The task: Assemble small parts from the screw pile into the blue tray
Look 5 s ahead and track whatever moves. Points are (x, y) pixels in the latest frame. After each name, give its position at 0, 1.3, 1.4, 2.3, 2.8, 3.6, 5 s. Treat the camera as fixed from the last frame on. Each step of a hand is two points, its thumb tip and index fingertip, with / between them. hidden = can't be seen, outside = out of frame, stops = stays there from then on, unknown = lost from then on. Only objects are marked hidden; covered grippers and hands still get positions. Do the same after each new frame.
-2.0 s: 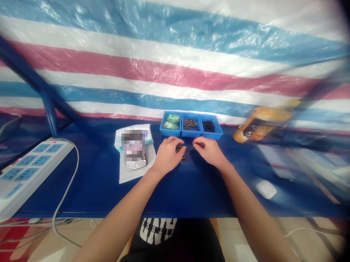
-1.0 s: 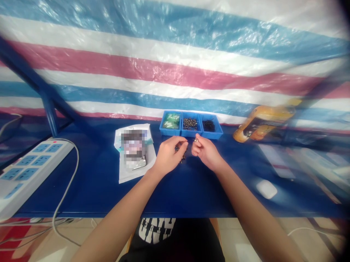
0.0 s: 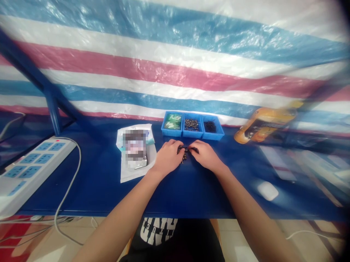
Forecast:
small dark screw part: (188, 148) (189, 143) (190, 143) (192, 145) (194, 142) hidden hidden
right hand: (192, 150)/(187, 151) (191, 144)/(189, 140) (192, 143)/(188, 140) (192, 141)/(195, 152) (196, 138)/(196, 145) (189, 151)/(186, 152) (193, 146)/(196, 153)

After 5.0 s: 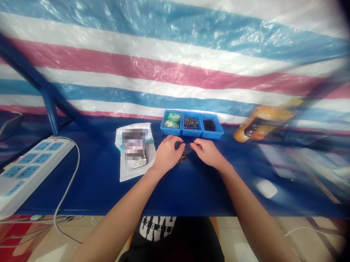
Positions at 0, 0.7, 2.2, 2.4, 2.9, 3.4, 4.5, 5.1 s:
right hand: (192, 145)/(196, 152) (194, 139)/(193, 136) (190, 142)/(192, 149) (205, 130)/(206, 135) (189, 154)/(185, 150) (189, 150)/(188, 151) (194, 141)/(191, 140) (194, 138)/(200, 149)

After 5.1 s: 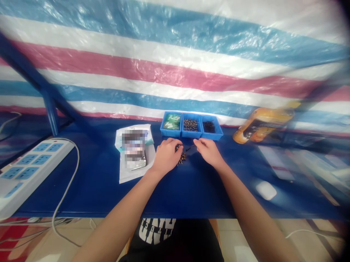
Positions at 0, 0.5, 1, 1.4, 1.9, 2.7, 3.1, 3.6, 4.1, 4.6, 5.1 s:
left hand: (181, 147)/(183, 145) (181, 147)/(182, 146) (183, 146)/(185, 145) (187, 146)/(190, 145) (185, 145)/(188, 144) (177, 143)/(180, 142) (180, 148)/(182, 147) (172, 145)/(180, 142) (167, 140)/(168, 134) (174, 143)/(179, 140) (175, 146)/(181, 146)
right hand: (194, 140)/(200, 150) (198, 141)/(196, 139) (191, 147)/(187, 148) (189, 146)/(189, 145) (191, 142)/(192, 149) (197, 141)/(194, 138) (191, 144)/(190, 143) (195, 141)/(190, 140) (204, 132)/(205, 137) (194, 141)/(193, 143) (196, 140)/(194, 142)

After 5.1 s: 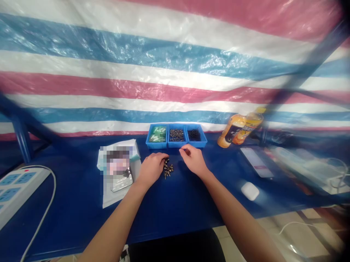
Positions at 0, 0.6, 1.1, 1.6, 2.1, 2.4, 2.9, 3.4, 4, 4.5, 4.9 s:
left hand: (162, 159)/(169, 158) (159, 159)/(164, 154) (168, 158)/(170, 153) (168, 156)/(171, 151) (171, 160)/(174, 158) (169, 160)/(171, 157) (167, 162)/(172, 160) (164, 157)/(167, 156) (163, 154)/(166, 153) (166, 157)/(169, 157) (167, 155)/(170, 154)
right hand: (181, 150)/(180, 153) (177, 155)/(175, 156) (174, 158)/(171, 158) (177, 154)/(174, 153) (192, 141)/(193, 141) (187, 146)/(190, 139) (166, 181)/(165, 152) (162, 170)/(166, 157) (168, 162)/(171, 163) (169, 159)/(174, 161) (171, 155)/(172, 153)

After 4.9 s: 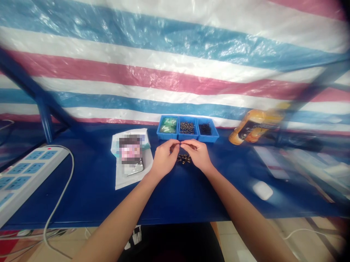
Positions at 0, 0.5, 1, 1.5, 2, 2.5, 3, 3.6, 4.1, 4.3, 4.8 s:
small dark screw part: (180, 143) (181, 145) (181, 146) (188, 145) hidden hidden hidden hidden hidden hidden hidden
left hand: (178, 145)/(181, 144) (181, 146)/(181, 145) (181, 145)/(180, 144) (177, 142)/(178, 144) (178, 146)/(180, 147) (181, 147)/(184, 146) (182, 148)/(185, 148) (180, 148)/(180, 150) (179, 144)/(179, 148) (177, 148)/(179, 149) (177, 155)/(180, 155)
right hand: (182, 146)/(182, 144) (182, 150)/(178, 147) (183, 148)/(181, 149) (191, 146)/(187, 144) (192, 148)/(188, 149) (185, 147)/(185, 145) (186, 145)/(184, 145) (184, 147)/(186, 154) (189, 143)/(190, 140) (185, 159)/(186, 154) (188, 158)/(187, 158)

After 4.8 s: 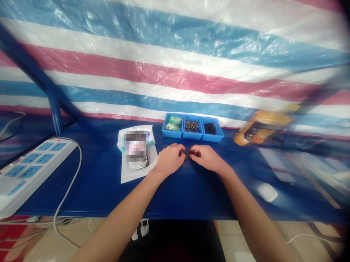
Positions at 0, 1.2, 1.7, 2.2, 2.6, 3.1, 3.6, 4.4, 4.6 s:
right hand: (192, 156)/(191, 157) (198, 149)/(195, 149) (194, 146)/(191, 144) (200, 136)/(199, 138) (193, 155)/(189, 149) (196, 149)/(191, 145) (194, 142)/(193, 146) (202, 135)/(202, 141) (205, 134)/(204, 130)

